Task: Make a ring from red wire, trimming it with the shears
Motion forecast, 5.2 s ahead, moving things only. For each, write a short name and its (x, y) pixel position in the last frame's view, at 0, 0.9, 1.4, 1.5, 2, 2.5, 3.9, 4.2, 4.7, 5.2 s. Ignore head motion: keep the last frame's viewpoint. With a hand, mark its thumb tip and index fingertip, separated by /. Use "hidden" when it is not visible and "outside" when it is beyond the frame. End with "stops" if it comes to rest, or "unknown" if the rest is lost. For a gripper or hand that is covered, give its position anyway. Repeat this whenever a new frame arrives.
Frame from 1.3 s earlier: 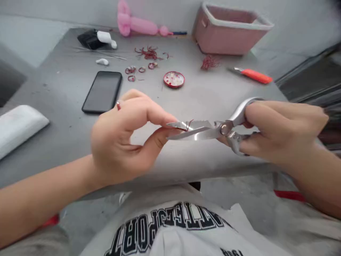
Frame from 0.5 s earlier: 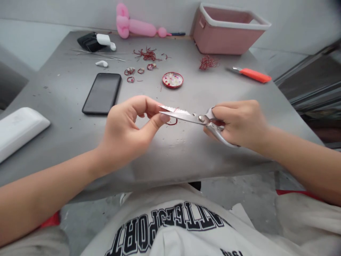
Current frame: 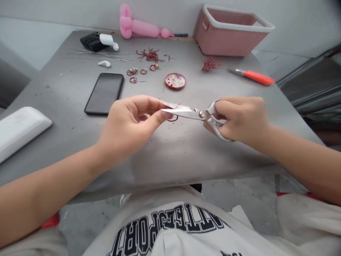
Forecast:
silver metal shears: (204, 115) (221, 113) (222, 117) (222, 117) (225, 118) (219, 118) (197, 112) (201, 105) (211, 88) (213, 101)
red wire ring with pink bead: (172, 116) (178, 111) (183, 118) (184, 118) (185, 121) (183, 120) (173, 118) (174, 111) (178, 113) (183, 116)
left hand: (181, 111)/(174, 110) (178, 117)/(182, 113) (183, 128)/(187, 126) (184, 128)/(188, 126) (199, 135)/(183, 130) (182, 131)/(187, 129) (174, 118)/(174, 114) (175, 114)/(172, 111) (183, 121)/(176, 113) (185, 124)/(187, 118)
right hand: (207, 116)/(223, 119) (238, 112)/(253, 118) (226, 113)/(246, 114) (224, 116)/(248, 116) (224, 115)/(261, 115) (223, 113)/(241, 114) (207, 117)/(219, 118) (202, 118)/(218, 119) (202, 110)/(233, 104) (224, 99)/(228, 92)

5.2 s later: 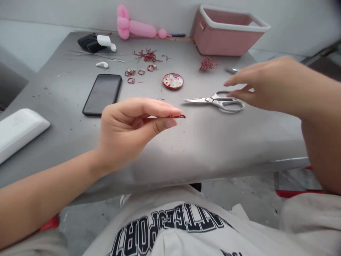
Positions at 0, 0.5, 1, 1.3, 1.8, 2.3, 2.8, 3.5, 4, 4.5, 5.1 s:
red wire ring with pink bead: (178, 117) (180, 120) (182, 119) (180, 123) (181, 125) (179, 129) (183, 130) (185, 132) (186, 132) (180, 118) (177, 123)
left hand: (181, 124)/(183, 118) (182, 124)/(176, 121) (183, 125)/(179, 125) (184, 127)/(178, 126) (181, 128)/(180, 123) (178, 127)/(179, 131) (195, 139)/(174, 132) (188, 133)/(183, 139) (189, 138)/(183, 139) (183, 122)/(178, 115) (183, 119)/(177, 115)
right hand: (221, 98)/(225, 92) (181, 128)/(182, 122) (182, 125)/(184, 124) (183, 124)/(184, 130) (186, 122)/(189, 134) (183, 126)/(183, 137) (186, 132)/(186, 146) (187, 132)/(186, 145) (191, 134)/(184, 142) (183, 128)/(186, 133) (182, 125)/(177, 128)

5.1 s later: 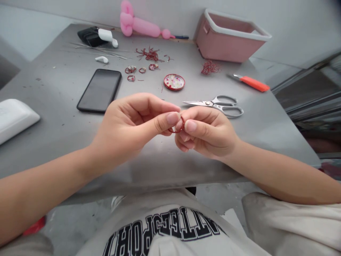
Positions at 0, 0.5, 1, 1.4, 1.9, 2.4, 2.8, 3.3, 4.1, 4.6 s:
silver metal shears: (211, 104) (211, 104) (211, 104) (211, 104) (211, 104) (211, 104) (211, 104) (209, 104) (212, 107) (233, 115)
red wire ring with pink bead: (177, 124) (178, 127) (180, 117) (179, 119) (179, 125) (178, 125) (176, 115) (175, 106) (175, 108) (168, 108)
left hand: (184, 120)/(179, 115) (187, 121)/(181, 117) (191, 126)/(185, 120) (190, 131)/(180, 124) (198, 147)/(178, 131) (196, 141)/(177, 130) (186, 128)/(182, 106) (179, 113)/(182, 92) (176, 110)/(174, 118) (164, 101)/(174, 111)
right hand: (183, 126)/(177, 129) (185, 128)/(182, 131) (187, 128)/(184, 130) (187, 129)/(184, 129) (186, 135)/(186, 134) (182, 133)/(185, 133) (185, 128)/(178, 124) (219, 107)/(213, 107) (229, 112)/(230, 109) (212, 157)/(227, 126)

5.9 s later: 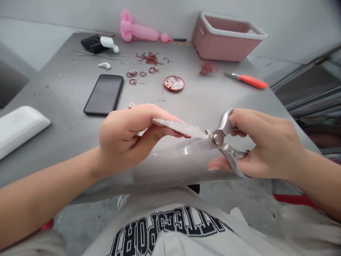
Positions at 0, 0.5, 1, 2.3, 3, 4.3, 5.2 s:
silver metal shears: (217, 139) (219, 139) (218, 143) (219, 102) (222, 104) stops
red wire ring with pink bead: (182, 134) (183, 137) (184, 142) (180, 114) (178, 118) (172, 103) (175, 105)
left hand: (169, 126)/(184, 133) (173, 140)/(193, 136) (172, 139)/(190, 140) (182, 117)/(183, 119) (184, 125)/(178, 126) (175, 100)/(169, 110) (159, 75)/(176, 90)
right hand: (213, 165)/(234, 140) (217, 138)/(239, 141) (224, 139)/(241, 149) (225, 96)/(221, 100) (175, 109)/(175, 118) (181, 91)/(171, 99) (173, 111)/(165, 97)

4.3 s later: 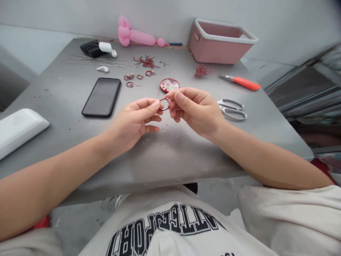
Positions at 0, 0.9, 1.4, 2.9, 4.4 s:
red wire ring with pink bead: (165, 105) (169, 106) (170, 102) (163, 131) (169, 115)
left hand: (168, 102)/(162, 111) (148, 80)/(169, 92) (175, 156)/(181, 121) (176, 167)/(180, 132) (172, 121)/(168, 117)
right hand: (172, 93)/(165, 101) (166, 112)/(159, 99) (181, 98)/(170, 96) (164, 143)/(159, 127) (162, 120)/(168, 122)

